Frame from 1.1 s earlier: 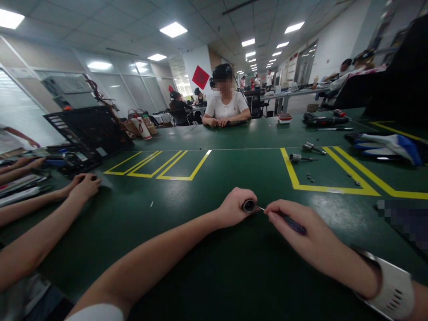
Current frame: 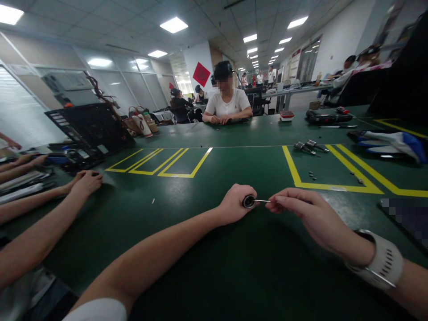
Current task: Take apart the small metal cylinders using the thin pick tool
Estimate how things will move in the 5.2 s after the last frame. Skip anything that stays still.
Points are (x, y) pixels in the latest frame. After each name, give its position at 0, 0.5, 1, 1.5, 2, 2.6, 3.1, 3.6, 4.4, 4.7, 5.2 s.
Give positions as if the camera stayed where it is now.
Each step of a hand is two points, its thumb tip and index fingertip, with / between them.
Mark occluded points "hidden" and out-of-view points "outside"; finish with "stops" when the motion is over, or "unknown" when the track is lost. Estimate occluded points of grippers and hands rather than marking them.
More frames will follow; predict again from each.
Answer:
purple-handled thin pick tool: (270, 202) (268, 200) (268, 196) (270, 197) (269, 201) (276, 199) (282, 204) (264, 199) stops
small dark metal cylinder: (247, 202) (248, 202) (244, 193) (244, 192) (243, 191) (245, 194) (243, 194) (243, 193) (243, 196) (243, 194) (242, 192)
left hand: (259, 205)/(253, 204) (250, 199)/(251, 202) (250, 197)/(250, 197) (245, 194)/(248, 195) (243, 191)/(245, 193) (255, 201)/(252, 197) (254, 196)/(248, 196) (254, 198)/(248, 196) (252, 200)/(248, 199) (250, 198)/(247, 197) (243, 194)/(244, 195)
right hand: (276, 197)/(270, 204) (273, 197)/(268, 204) (278, 191)/(271, 196) (278, 193)/(272, 199) (274, 197)/(270, 204) (280, 193)/(277, 200) (269, 201)/(262, 203) (273, 197)/(264, 198) (272, 196)/(266, 197) (272, 197)/(265, 198) (275, 195)/(269, 198)

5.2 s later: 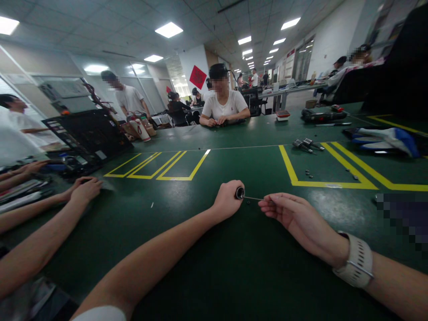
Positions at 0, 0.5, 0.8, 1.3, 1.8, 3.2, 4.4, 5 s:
purple-handled thin pick tool: (262, 200) (266, 203) (268, 203) (273, 197) (279, 202) (277, 208) (262, 196) (276, 206)
left hand: (241, 194)/(242, 196) (244, 194)/(242, 193) (251, 202)/(249, 199) (244, 198)/(245, 194) (245, 197)/(247, 192) (247, 198)/(247, 198) (249, 199)/(249, 200) (251, 200)/(249, 200)
right hand: (271, 195)/(265, 198) (270, 198)/(268, 204) (270, 197)/(267, 203) (280, 193)/(276, 197) (265, 199)/(259, 201) (265, 207)/(258, 212) (268, 192)/(262, 199) (264, 206)/(258, 212)

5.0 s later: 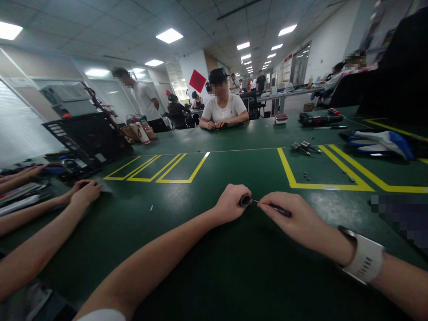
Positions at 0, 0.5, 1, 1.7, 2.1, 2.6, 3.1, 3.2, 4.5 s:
purple-handled thin pick tool: (274, 208) (262, 198) (263, 199) (265, 199) (269, 197) (285, 192) (284, 196) (283, 196) hidden
small dark metal cylinder: (244, 202) (244, 202) (245, 202) (244, 200) (243, 199) (238, 198) (245, 206) (247, 204) (256, 196)
left hand: (250, 202)/(249, 202) (251, 202)/(249, 201) (253, 204)/(249, 202) (252, 203)/(248, 200) (247, 201)/(246, 199) (250, 206)/(243, 197) (254, 229)/(255, 197) (258, 225)/(259, 197) (265, 203)/(261, 196)
right hand: (263, 209)/(257, 214) (267, 195)/(262, 201) (269, 194)/(265, 200) (272, 192)/(268, 196) (277, 189)/(276, 194) (275, 190)/(273, 188) (270, 200)/(267, 194) (270, 200)/(267, 195) (297, 159)/(300, 154)

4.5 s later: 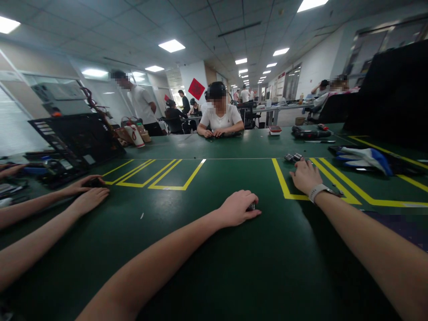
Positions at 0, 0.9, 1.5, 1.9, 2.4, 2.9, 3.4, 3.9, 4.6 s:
purple-handled thin pick tool: hidden (274, 211) (285, 218) (288, 212) (291, 213) (285, 212) (275, 238) (268, 248) (265, 256)
small dark metal cylinder: (251, 207) (241, 237) (238, 217) (233, 210) (239, 214) (236, 212) (236, 213) (234, 216) (234, 217)
left hand: (260, 215)/(257, 207) (249, 256)/(256, 234) (240, 227)/(244, 214) (239, 223)/(239, 201) (236, 217)/(238, 203) (235, 216)/(235, 201) (236, 219)/(235, 204) (238, 217)/(234, 207) (238, 217)/(236, 207)
right hand: (290, 172)/(293, 167) (262, 207)/(256, 206) (277, 201)/(279, 219) (270, 202)/(277, 223) (274, 202)/(277, 220) (276, 197)/(278, 213) (257, 231)/(259, 246) (252, 243)/(255, 259) (249, 248)/(254, 263)

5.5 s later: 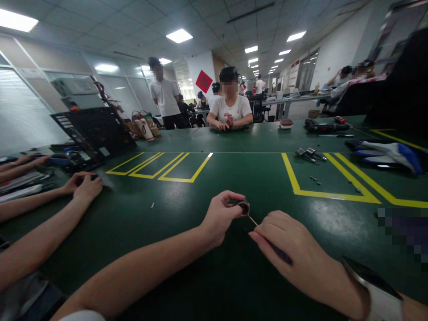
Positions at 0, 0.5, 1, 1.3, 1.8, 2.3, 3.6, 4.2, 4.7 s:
purple-handled thin pick tool: (273, 245) (274, 246) (275, 249) (274, 247) (293, 225) (282, 222) (275, 249) (275, 253) (274, 252)
small dark metal cylinder: (243, 208) (243, 208) (243, 208) (244, 208) (239, 203) (237, 199) (244, 211) (245, 212) (245, 214)
left hand: (247, 209)/(244, 199) (247, 207)/(244, 199) (247, 209)/(244, 200) (247, 208)/(244, 200) (242, 203)/(240, 195) (238, 203)/(237, 192) (249, 210)/(249, 201) (248, 211)/(251, 201) (250, 210)/(254, 204)
right hand: (257, 235)/(259, 250) (258, 236)/(262, 252) (259, 237)/(260, 252) (260, 236)/(257, 248) (268, 211)/(274, 237) (263, 208)/(268, 229) (261, 240)/(261, 252) (260, 245)/(260, 256) (260, 245)/(259, 255)

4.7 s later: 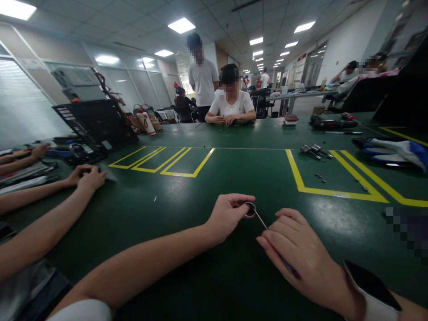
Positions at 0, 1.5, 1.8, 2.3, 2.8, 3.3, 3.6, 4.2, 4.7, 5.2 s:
purple-handled thin pick tool: (280, 249) (292, 227) (284, 229) (281, 237) (280, 242) (288, 235) (290, 217) (292, 193) (298, 196) (319, 151)
small dark metal cylinder: (249, 210) (245, 195) (247, 201) (249, 204) (248, 207) (240, 196) (245, 202) hidden hidden hidden
left hand: (254, 206)/(258, 199) (247, 200)/(247, 187) (249, 205)/(252, 191) (250, 204)/(255, 193) (249, 204)/(257, 197) (241, 197)/(248, 189) (253, 207)/(257, 192) (277, 190)/(283, 177) (311, 177)/(313, 166) (310, 175)/(308, 174)
right hand: (265, 241)/(264, 251) (272, 216)/(276, 238) (269, 223)/(269, 236) (266, 231)/(264, 241) (265, 234)/(262, 244) (274, 228)/(271, 239) (273, 210)/(271, 219) (282, 190)/(277, 186) (285, 192)/(279, 189) (313, 151)/(311, 149)

